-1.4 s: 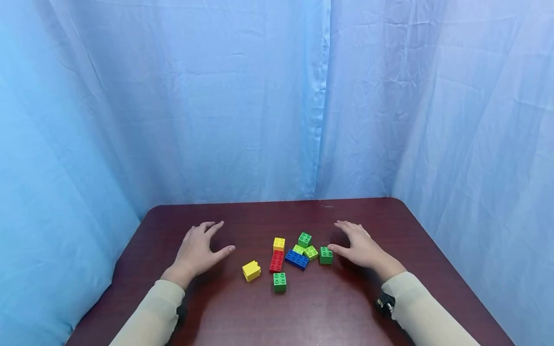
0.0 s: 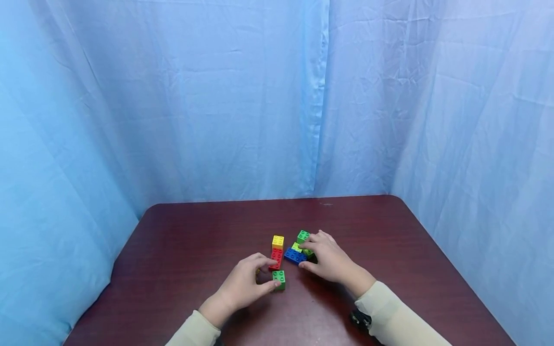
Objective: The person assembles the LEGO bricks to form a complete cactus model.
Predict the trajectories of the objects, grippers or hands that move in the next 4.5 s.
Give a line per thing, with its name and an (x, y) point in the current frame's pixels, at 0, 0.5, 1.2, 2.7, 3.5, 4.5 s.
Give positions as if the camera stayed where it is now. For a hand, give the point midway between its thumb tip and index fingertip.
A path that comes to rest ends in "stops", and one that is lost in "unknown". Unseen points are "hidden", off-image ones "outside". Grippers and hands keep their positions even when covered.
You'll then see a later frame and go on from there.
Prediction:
green square brick: (279, 280) (279, 281) (281, 290) (281, 291) stops
long blue brick: (295, 257) (295, 257) (296, 265) (301, 271) (296, 269) (288, 280)
left hand: (283, 271) (284, 279) (287, 291) stops
right hand: (303, 255) (303, 259) (302, 267) (299, 271) (293, 270) (285, 281)

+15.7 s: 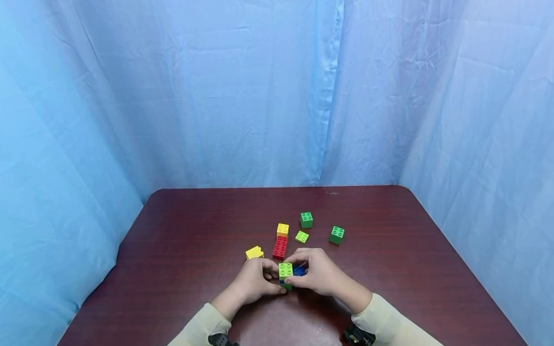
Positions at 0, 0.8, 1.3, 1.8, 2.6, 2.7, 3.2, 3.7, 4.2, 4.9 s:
green square brick: (287, 287) (288, 286) (294, 283) (293, 281) (293, 277) stops
long blue brick: (298, 273) (301, 272) (307, 270) (307, 266) stops
lime green square brick: (286, 271) (291, 269) (297, 267) (297, 264) (296, 260) stops
yellow square brick: (255, 253) (254, 253) (250, 247) (246, 240) stops
left hand: (289, 282) (289, 280) (283, 260) (283, 248) (289, 243) stops
right hand: (286, 271) (293, 275) (299, 273) (300, 271) stops

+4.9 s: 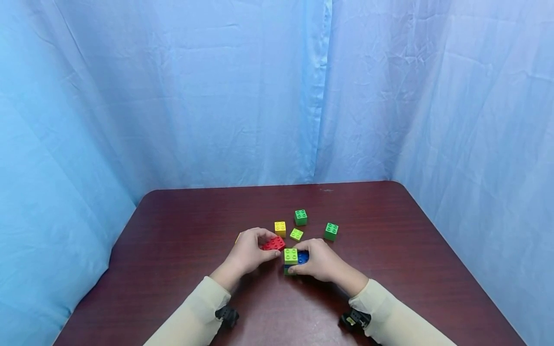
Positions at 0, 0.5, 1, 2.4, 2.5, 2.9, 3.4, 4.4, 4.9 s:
long red brick: (274, 244) (277, 241) (283, 244) (284, 250) stops
left hand: (283, 244) (288, 240) (296, 242) (298, 249) (298, 251) (298, 252) (297, 252) (297, 252) (294, 247)

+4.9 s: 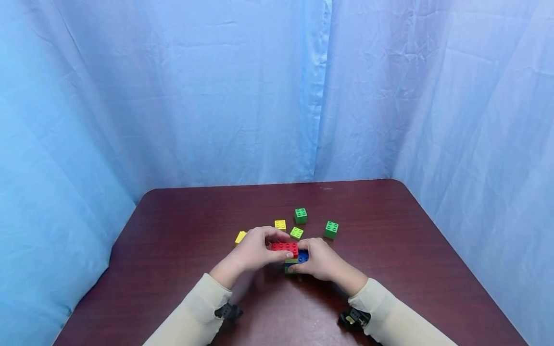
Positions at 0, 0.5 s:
left hand: (294, 245) (265, 228)

